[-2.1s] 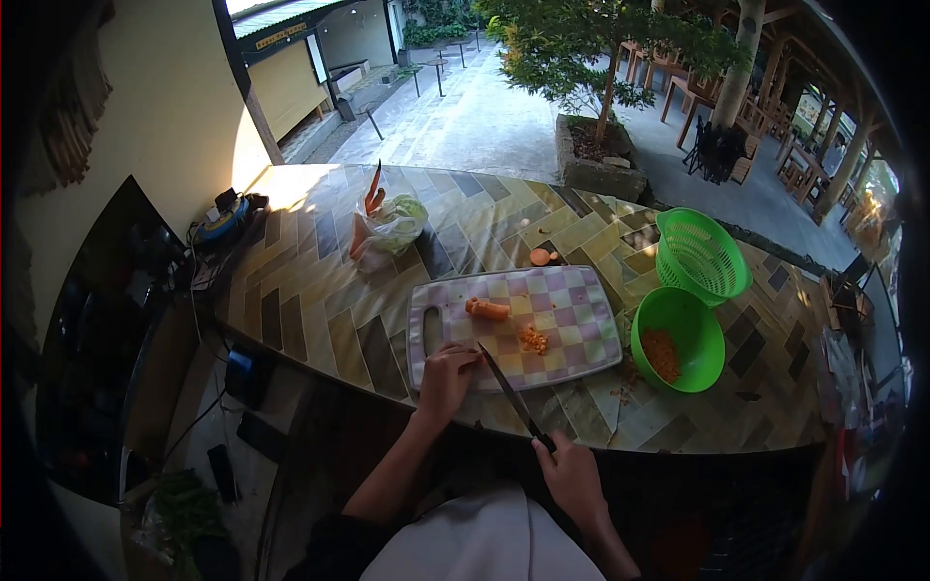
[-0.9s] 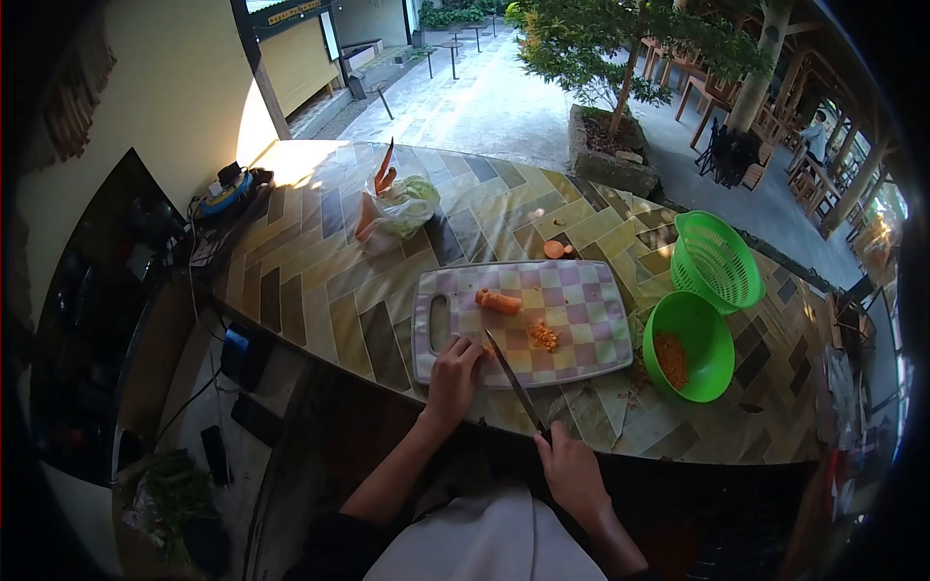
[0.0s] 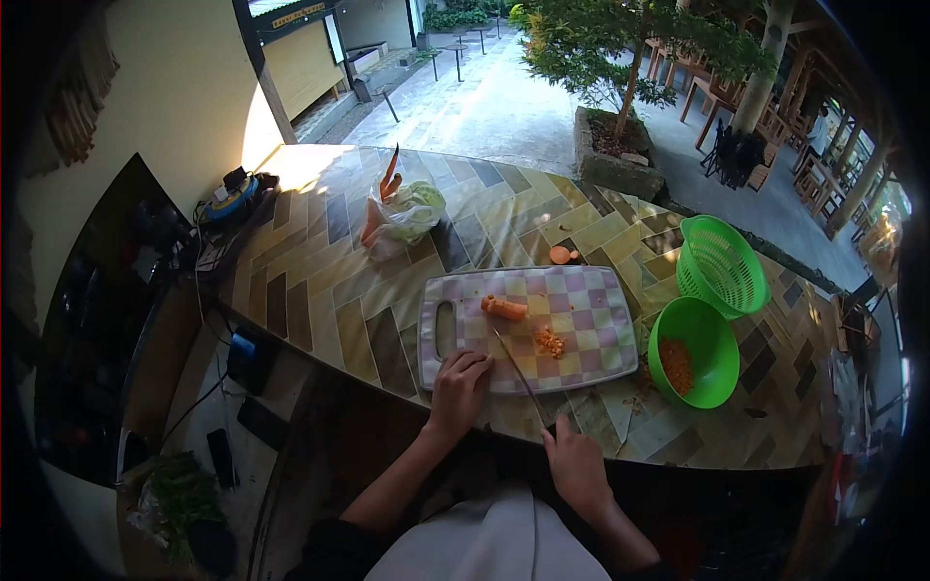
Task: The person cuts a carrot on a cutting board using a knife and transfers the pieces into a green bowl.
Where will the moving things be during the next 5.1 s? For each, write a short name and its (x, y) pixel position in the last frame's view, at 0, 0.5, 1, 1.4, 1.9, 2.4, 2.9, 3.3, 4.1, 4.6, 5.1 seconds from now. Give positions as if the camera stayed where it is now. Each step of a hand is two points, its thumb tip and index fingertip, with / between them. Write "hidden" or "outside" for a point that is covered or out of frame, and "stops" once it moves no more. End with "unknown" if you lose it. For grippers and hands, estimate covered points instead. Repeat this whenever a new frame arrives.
kitchen knife with black handle: (523, 382) (515, 392) (512, 393) (509, 395) (513, 395) (563, 387) (504, 392) (547, 386) (547, 372) (540, 348) (520, 333)
thick carrot piece: (504, 308) (504, 308) (504, 308) (504, 308) (504, 308) (504, 308) (504, 308) (504, 308) (487, 339) (489, 329) (492, 332)
left hand: (485, 370)/(489, 360) (479, 364)/(485, 359) (481, 367)/(482, 362) (480, 365)/(478, 359) (480, 366)/(480, 359) (527, 360)/(531, 350) (431, 326)/(436, 313) (480, 329)/(488, 312) (486, 351)/(495, 330) (491, 340)/(499, 319) (490, 346)/(507, 323)
right hand: (541, 432)/(559, 435) (536, 442)/(552, 443) (529, 444)/(545, 446) (528, 444)/(544, 449) (532, 441)/(551, 443) (576, 438)/(590, 448) (531, 434)/(546, 441) (564, 437)/(577, 445) (560, 415)/(573, 425) (546, 391)/(560, 401) (521, 386)/(534, 383)

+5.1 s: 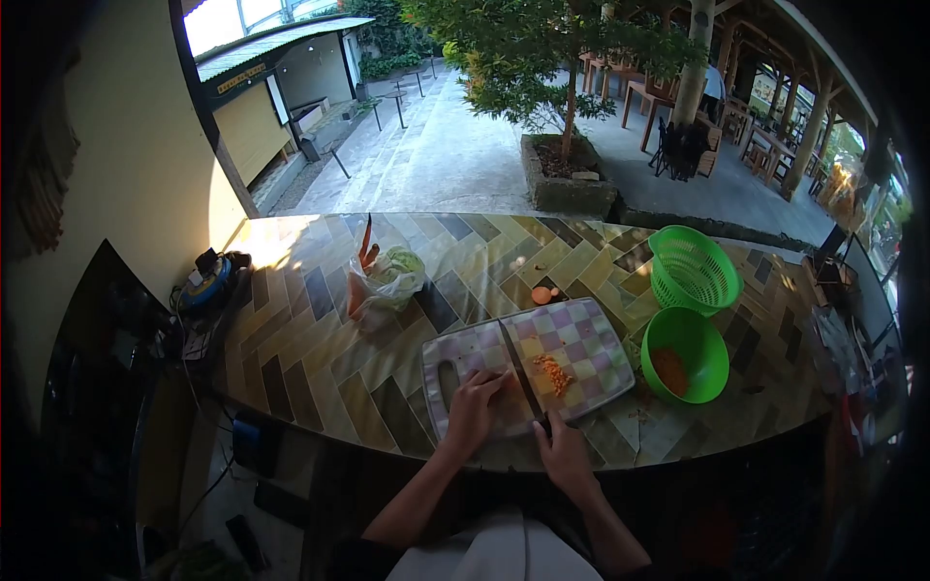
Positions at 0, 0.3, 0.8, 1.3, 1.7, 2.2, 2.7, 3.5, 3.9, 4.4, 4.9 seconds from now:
kitchen knife with black handle: (523, 378) (520, 379) (516, 380) (514, 380) (546, 404) (526, 408) (523, 400) (562, 393) (566, 399) (579, 406) (589, 411)
left hand: (497, 395)/(509, 372) (497, 391)/(508, 370) (499, 391)/(508, 372) (499, 394)/(506, 373) (499, 397)/(508, 377) (501, 394)/(506, 379) (499, 394)/(504, 377) (494, 377)/(500, 360) (527, 384)/(527, 373) (537, 377)/(536, 374) (550, 362)/(548, 357)
right hand: (535, 425)/(545, 419) (534, 424)/(545, 424) (529, 424)/(541, 421) (523, 419)/(535, 417) (560, 448)/(574, 450) (541, 451)/(555, 455) (538, 442)/(551, 441) (572, 444)/(580, 443) (578, 451)/(589, 458) (588, 457)/(597, 466) (595, 462)/(604, 474)

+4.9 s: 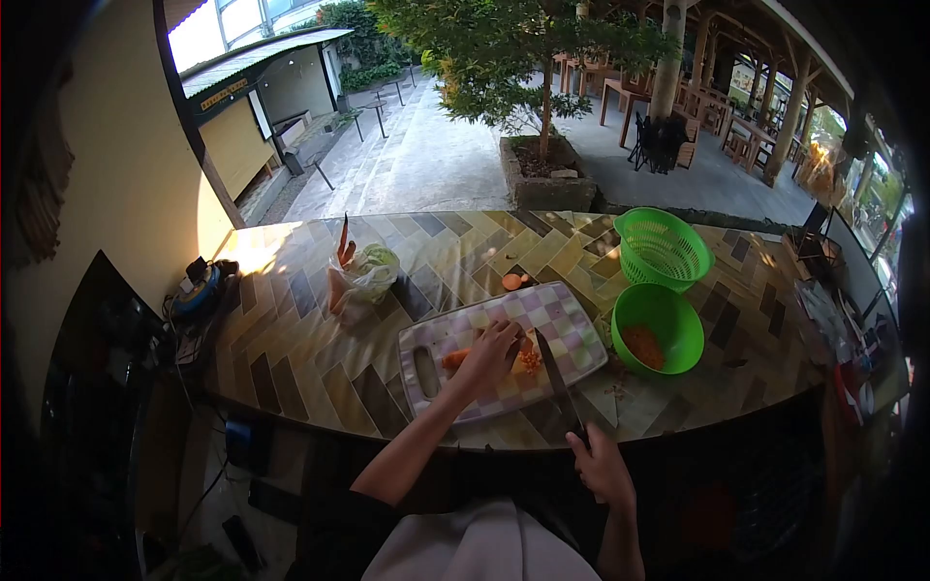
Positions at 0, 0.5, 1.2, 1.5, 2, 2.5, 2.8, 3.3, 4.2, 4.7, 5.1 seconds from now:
kitchen knife with black handle: (559, 385) (518, 405) (530, 410) (533, 415) (536, 411) (533, 405) (528, 401) (523, 391) (511, 377) (514, 378) (507, 362)
round carrot slice: hidden (472, 380) (492, 378) (495, 379) (502, 378) stops
left hand: (518, 341)/(517, 336) (474, 388)/(473, 380) (493, 385)/(496, 375) (501, 384)/(503, 376) stops
right hand: (569, 435)/(581, 448) (543, 443)/(558, 446) (554, 456)/(567, 456) (555, 457)/(569, 458) (555, 457)/(570, 459) (547, 441)/(560, 443) (545, 446)/(560, 446) (532, 426)/(546, 428) (524, 412)/(537, 414) (524, 416)/(538, 419) (516, 402)/(528, 403)

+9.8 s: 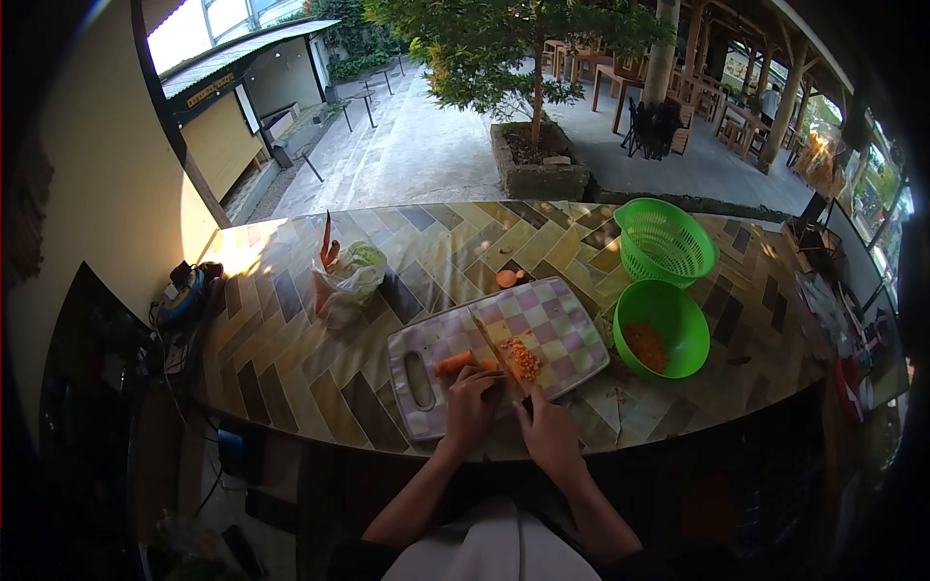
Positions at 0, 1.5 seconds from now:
kitchen knife with black handle: (501, 363) (536, 382)
left hand: (503, 388)/(501, 377) (488, 353)/(488, 345)
right hand: (517, 407)/(531, 396) (567, 423)/(583, 409)

